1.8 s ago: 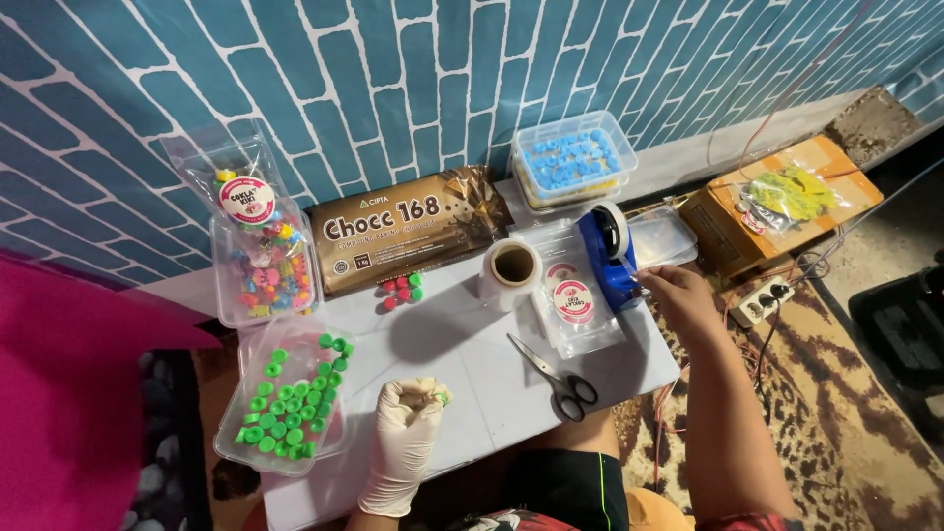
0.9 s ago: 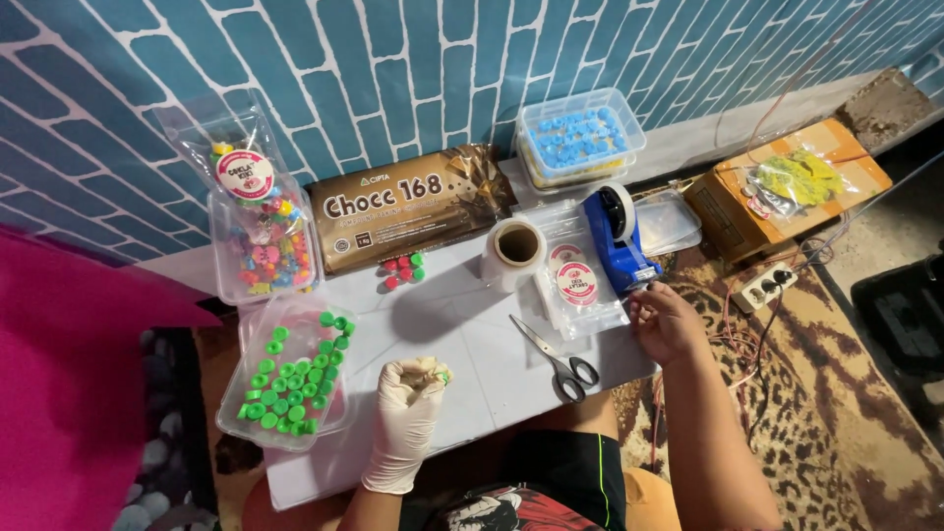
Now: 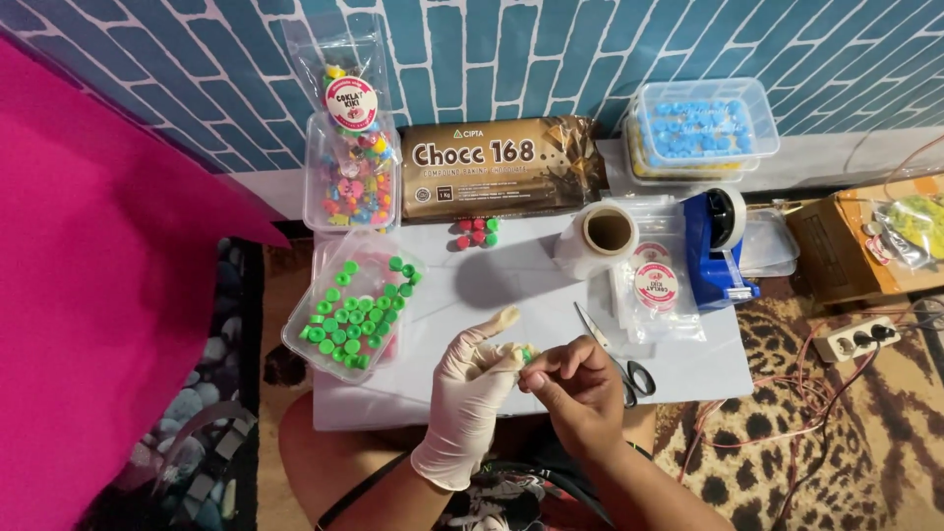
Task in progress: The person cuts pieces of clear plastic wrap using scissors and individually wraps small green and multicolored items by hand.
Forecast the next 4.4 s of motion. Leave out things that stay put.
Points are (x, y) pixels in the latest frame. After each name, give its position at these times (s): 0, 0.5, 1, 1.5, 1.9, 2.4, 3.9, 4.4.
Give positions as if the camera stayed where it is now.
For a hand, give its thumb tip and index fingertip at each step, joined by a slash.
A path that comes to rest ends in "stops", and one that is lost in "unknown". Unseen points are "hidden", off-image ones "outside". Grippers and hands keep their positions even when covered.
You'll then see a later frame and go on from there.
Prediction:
small green candy: (527, 355) (531, 368) (534, 387) (526, 381) (535, 384) (546, 389) hidden (498, 363)
left hand: (519, 355)/(508, 314) (516, 366)/(506, 337) (527, 394)/(509, 401) (519, 381)/(507, 362) (526, 385)/(511, 354) (512, 401)/(511, 356) (523, 393)/(507, 353) (518, 372)/(506, 340)
right hand: (532, 379)/(567, 379) (540, 380)/(575, 375) (536, 392)/(571, 385) (532, 386)/(562, 391) (526, 395)/(530, 381) (554, 383)/(538, 389) (504, 389)/(506, 390) (499, 376)/(504, 380)

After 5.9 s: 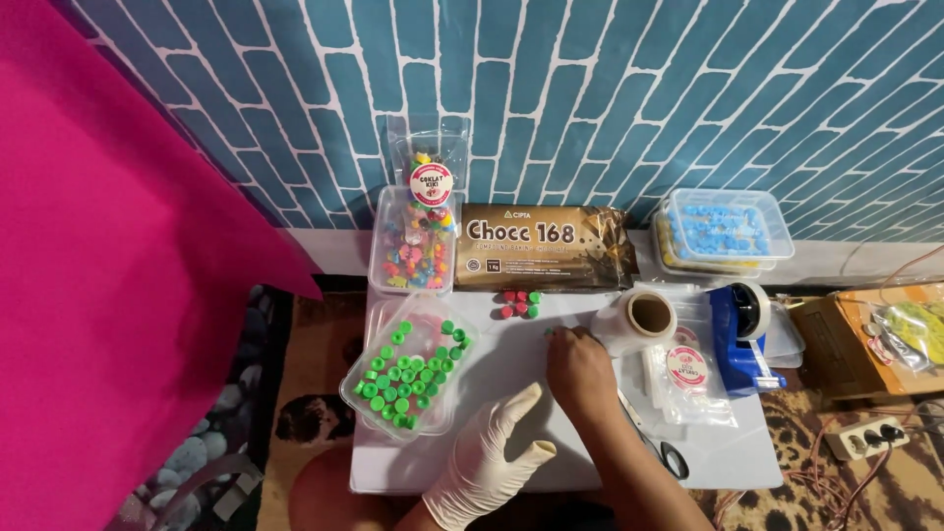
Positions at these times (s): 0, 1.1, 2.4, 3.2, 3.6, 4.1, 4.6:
roll of clear plastic wrap: (634, 320) (633, 323) (556, 451) (553, 453) (558, 454) stops
left hand: (549, 445)/(533, 392) (536, 435)/(532, 394) (555, 424)/(544, 406) (528, 382)/(521, 388) (555, 455)/(530, 375) (556, 459)/(570, 410) (566, 464)/(572, 397)
right hand: (557, 340)/(556, 349) (641, 356)/(649, 322) (565, 415)/(564, 418) (544, 407)/(544, 384) (541, 392)/(542, 382) (547, 379)/(546, 374) (656, 451)/(657, 435)

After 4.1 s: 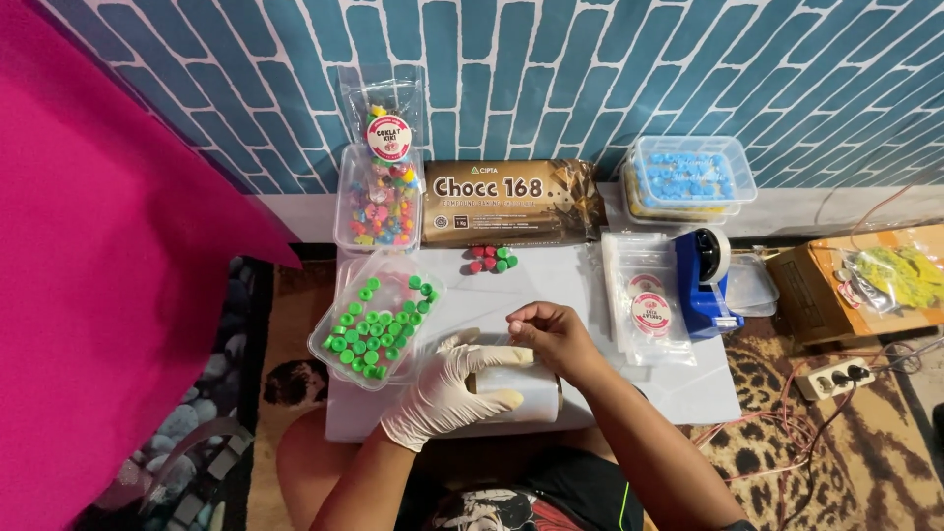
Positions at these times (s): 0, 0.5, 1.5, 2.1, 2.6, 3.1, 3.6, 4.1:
black-handled scissors: (634, 394) (618, 381) (653, 399) (608, 374) (598, 375) (594, 374) (559, 369) (544, 367)
right hand: (511, 328)/(510, 324) (614, 389)/(616, 376) (666, 434)/(678, 439) (628, 411)/(653, 393) (622, 402)/(646, 396) (621, 406)/(641, 395) (590, 398)/(609, 387) (573, 395)/(598, 384)

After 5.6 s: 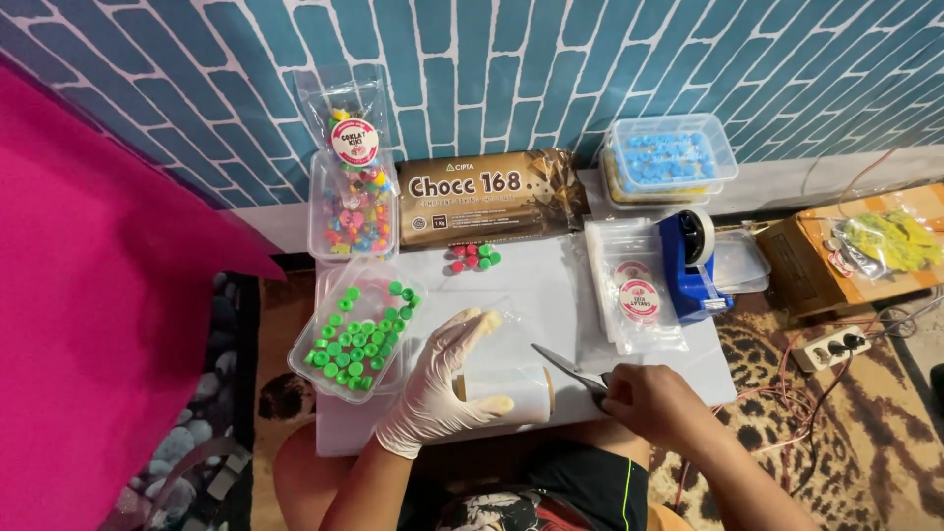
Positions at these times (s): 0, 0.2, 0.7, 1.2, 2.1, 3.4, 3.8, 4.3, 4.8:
small green candy: hidden hidden hidden hidden hidden (489, 368) (506, 378) (533, 358) hidden
roll of clear plastic wrap: (506, 395) (507, 393) (581, 256) stops
piece of clear plastic wrap: (504, 324) (510, 322) (508, 335) (494, 373) (492, 365) (496, 352) (496, 352) (496, 352) (477, 359)
left hand: (509, 402)/(487, 320) (511, 399)/(487, 318) (504, 387)/(492, 326) (500, 400)/(496, 351) (495, 400)/(475, 354) (480, 363)/(478, 361) (496, 385)/(493, 356) (466, 382)/(465, 351) (490, 403)/(482, 368)
right hand: (603, 409)/(617, 407) (547, 410)/(552, 410) (578, 283)/(588, 272) (512, 358)/(521, 334) (530, 373)/(508, 359) (520, 376)/(514, 370) (511, 388)/(506, 371) (533, 363)/(530, 352) (498, 361)/(490, 355)

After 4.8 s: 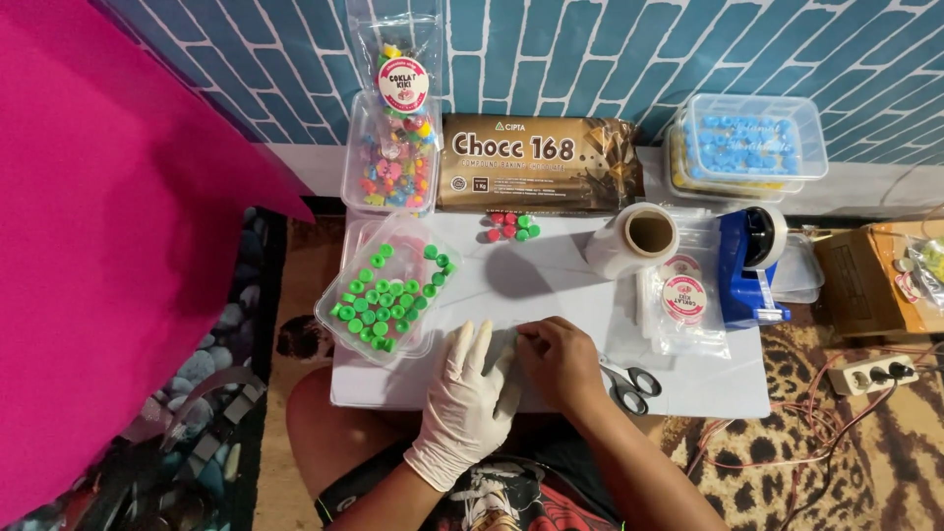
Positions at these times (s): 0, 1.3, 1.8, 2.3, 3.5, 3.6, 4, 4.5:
piece of clear plastic wrap: (507, 339) (524, 332) (525, 333) (525, 333) (519, 327) stops
left hand: (513, 384)/(510, 348) (507, 342)/(512, 335) (502, 346)/(510, 336) (502, 347)/(513, 321) (504, 360)/(502, 303) (502, 359)/(499, 302) (493, 350)/(484, 294) (515, 327)/(519, 315)
right hand: (525, 341)/(518, 333) (538, 360)/(525, 348) (553, 346)/(553, 336) (543, 340)/(548, 340) (521, 331)/(530, 308) (519, 330)/(527, 313) (529, 322)/(525, 324) (521, 326)/(516, 323)

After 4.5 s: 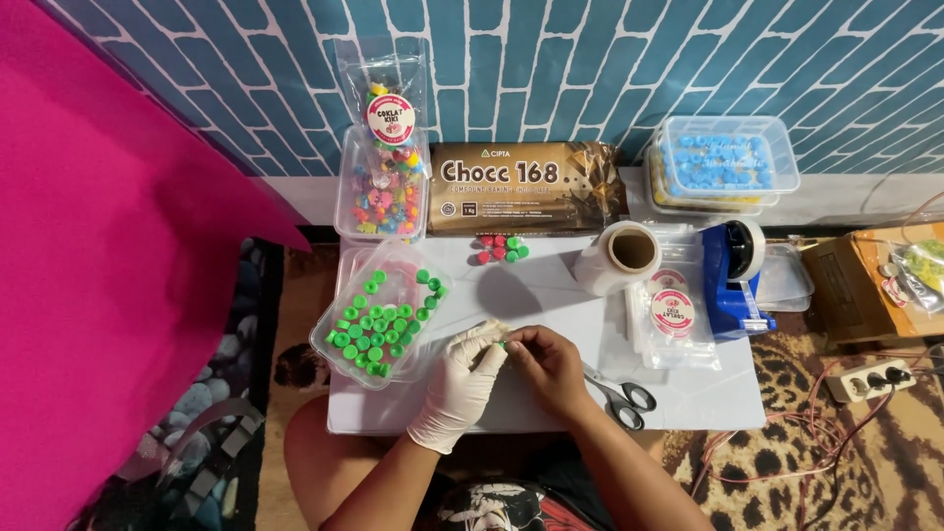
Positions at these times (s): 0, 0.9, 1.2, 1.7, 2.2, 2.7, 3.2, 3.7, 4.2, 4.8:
left hand: (507, 344)/(511, 332) (503, 346)/(505, 329) (501, 343)/(506, 329) (505, 346)/(502, 318) (509, 351)/(495, 328) (514, 343)/(507, 329) (498, 352)/(480, 303) stops
right hand: (513, 343)/(509, 340) (508, 348)/(503, 345) (510, 345)/(511, 349) (516, 344)/(512, 339) (520, 340)/(512, 334) (513, 346)/(509, 340) (512, 362)/(508, 330) (512, 353)/(507, 343) stops

